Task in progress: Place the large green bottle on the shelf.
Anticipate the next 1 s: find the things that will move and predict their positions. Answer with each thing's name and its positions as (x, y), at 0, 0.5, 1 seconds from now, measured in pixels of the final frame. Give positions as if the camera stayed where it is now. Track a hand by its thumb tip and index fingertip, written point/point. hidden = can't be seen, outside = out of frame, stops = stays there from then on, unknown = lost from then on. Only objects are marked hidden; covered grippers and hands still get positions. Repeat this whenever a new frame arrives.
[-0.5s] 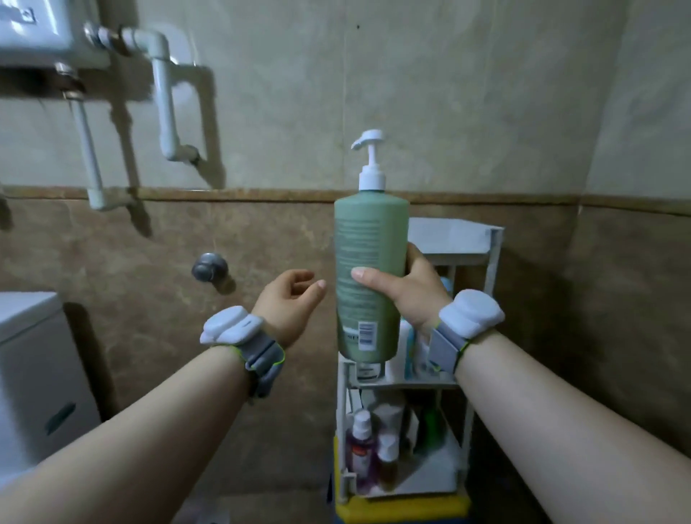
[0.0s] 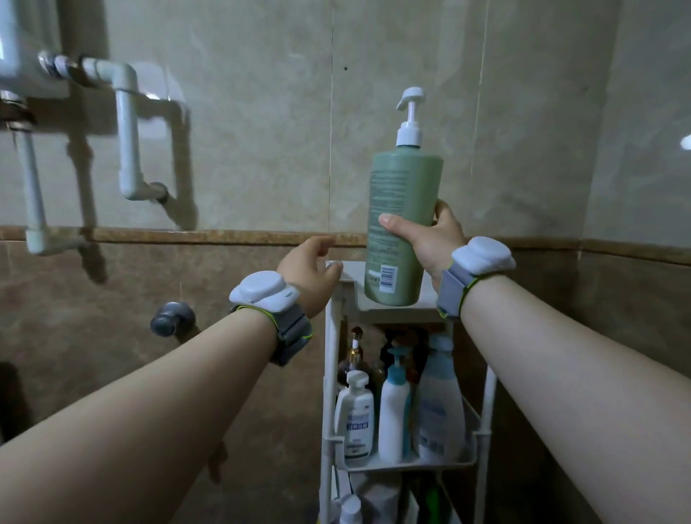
large green pump bottle: (402, 223) (379, 233) (374, 247)
left hand: (337, 258)/(330, 233) (334, 248)/(332, 242) (336, 250)/(338, 249)
right hand: (380, 219)/(409, 200) (352, 228)/(388, 219) (348, 241)/(386, 234)

